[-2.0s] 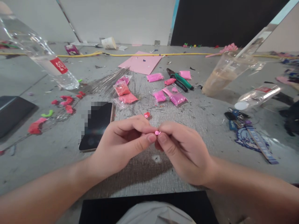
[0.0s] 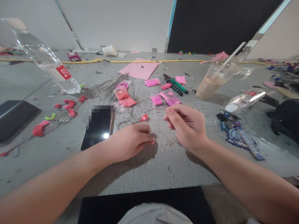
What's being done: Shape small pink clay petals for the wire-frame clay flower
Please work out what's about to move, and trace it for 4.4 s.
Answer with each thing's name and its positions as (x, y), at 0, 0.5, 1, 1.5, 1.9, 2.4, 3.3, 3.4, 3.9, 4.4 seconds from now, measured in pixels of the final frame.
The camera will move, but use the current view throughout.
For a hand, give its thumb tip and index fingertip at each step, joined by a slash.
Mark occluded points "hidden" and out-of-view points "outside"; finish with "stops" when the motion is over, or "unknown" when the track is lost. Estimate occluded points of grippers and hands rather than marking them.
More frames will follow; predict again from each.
small pink clay lump: hidden hidden hidden (144, 131) (147, 127) (149, 125) (144, 130) (143, 130) hidden hidden
left hand: (151, 141)/(154, 146) (149, 142)/(147, 146) (147, 139)/(149, 143) (142, 129)/(143, 128) (149, 127)/(148, 128) (153, 124)/(151, 125) (144, 132)/(148, 131) (144, 132)/(148, 130) (151, 127)/(151, 132) (152, 130)/(149, 135)
right hand: (168, 110)/(167, 123) (162, 114)/(166, 128) (160, 115)/(166, 129) (164, 117)/(161, 115) (156, 123)/(153, 122) (152, 126)/(152, 129) (153, 125)/(155, 127) (152, 127)/(155, 129) (150, 131)/(148, 133) (153, 132)/(143, 133)

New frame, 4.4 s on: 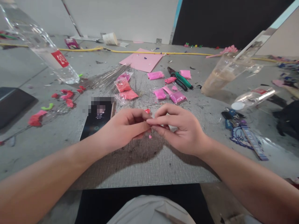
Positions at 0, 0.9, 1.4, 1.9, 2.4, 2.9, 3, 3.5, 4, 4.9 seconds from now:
left hand: (155, 125)/(152, 130) (155, 128)/(155, 131) (148, 136)/(157, 136) (151, 128)/(152, 131) (154, 129)/(152, 134) (154, 128)/(151, 133) (154, 129)/(152, 133) (153, 128)/(153, 133) (154, 132)/(153, 137) (155, 134)/(150, 137)
right hand: (156, 127)/(146, 128) (153, 131)/(159, 121) (159, 116)/(157, 112) (160, 118)/(160, 127) (152, 130)/(149, 131) (156, 130)/(147, 127) (156, 129)/(147, 128) (155, 129)/(154, 130) (153, 132)/(152, 133) (153, 133)/(154, 132)

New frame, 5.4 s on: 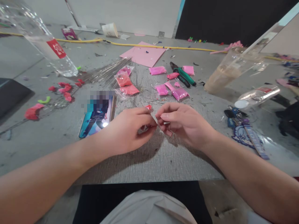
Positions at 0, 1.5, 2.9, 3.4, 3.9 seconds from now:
small pink clay flower bud: hidden (155, 115) (162, 126) (163, 128) (163, 129)
left hand: (153, 128)/(155, 131) (157, 119)/(160, 118) (162, 130)/(170, 127) (162, 133)/(170, 130) (163, 133)/(169, 130)
right hand: (159, 117)/(158, 118) (165, 119)/(158, 128) (163, 129)/(160, 136) (165, 132)/(165, 141) (164, 133)/(165, 142)

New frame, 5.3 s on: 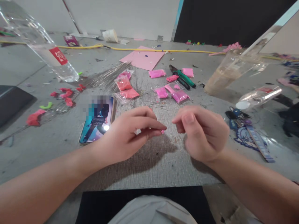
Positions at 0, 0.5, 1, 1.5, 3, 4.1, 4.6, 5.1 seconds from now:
small pink clay flower bud: (163, 132) (153, 143) stops
small pink clay lump: hidden hidden (146, 124) (146, 124) (146, 123) (153, 115) (155, 118) (150, 124)
left hand: (158, 133)/(167, 133) (148, 138)/(154, 143) (131, 110)/(122, 103) (151, 123)/(150, 114) (143, 122)/(146, 120) (156, 118)/(153, 119) (161, 121)/(156, 120) (159, 125)/(158, 127)
right hand: (182, 117)/(176, 131) (164, 119)/(167, 130) (166, 119)/(170, 131) (164, 119)/(167, 129) (161, 116)/(157, 117) (164, 118)/(160, 119) (161, 120)/(157, 120) (165, 113)/(166, 119)

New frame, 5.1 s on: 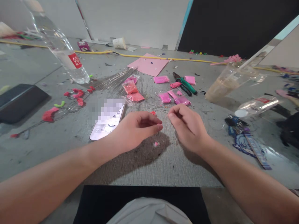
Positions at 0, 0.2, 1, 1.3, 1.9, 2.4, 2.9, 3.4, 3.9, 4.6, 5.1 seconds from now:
small pink clay flower bud: (156, 144) (156, 144) (156, 144) (156, 144) (156, 144) (156, 144) (156, 144) (156, 144) (158, 135) (162, 119) (162, 122)
smartphone: (108, 119) (108, 119) (108, 119) (108, 119) (108, 119) (108, 119) (108, 119) (108, 119) (110, 122) (115, 120) (115, 120)
left hand: (163, 127)/(161, 128) (154, 130)/(157, 132) (157, 125)/(157, 126) (159, 126)/(157, 134) (156, 128)/(155, 136) (160, 128)/(158, 137) (159, 132)/(157, 141) (160, 129)/(153, 137) (152, 142)/(159, 146) (162, 120)/(164, 121) (163, 123)/(166, 126)
right hand: (169, 116)/(169, 121) (167, 115)/(168, 120) (158, 126)/(159, 127) (161, 125)/(156, 125) (161, 128)/(155, 126) (164, 130)/(155, 128) (162, 133)/(159, 131) (161, 129)/(162, 126) (167, 120)/(168, 122) (174, 127)/(169, 132) (174, 140)/(165, 139)

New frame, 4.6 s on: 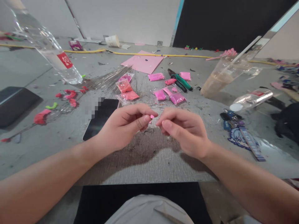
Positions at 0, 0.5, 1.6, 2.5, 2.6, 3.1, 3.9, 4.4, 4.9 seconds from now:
small pink clay flower bud: (152, 116) (153, 120) (153, 123) (155, 126) (155, 126) (156, 127) (160, 135) (160, 138) (153, 120)
left hand: (153, 118)/(156, 118) (154, 121)/(157, 123) (155, 127)/(162, 120) (156, 129)/(164, 122) (156, 129)/(163, 122) (158, 132)/(169, 122) (160, 137)/(166, 137) (159, 137)/(168, 140) (154, 126)/(160, 125)
right hand: (164, 124)/(160, 129) (163, 137)/(154, 136) (160, 125)/(158, 129) (157, 129)/(155, 131) (157, 130)/(155, 132) (158, 131)/(158, 135) (160, 139)/(165, 150) (158, 143)/(166, 151) (163, 128)/(167, 133)

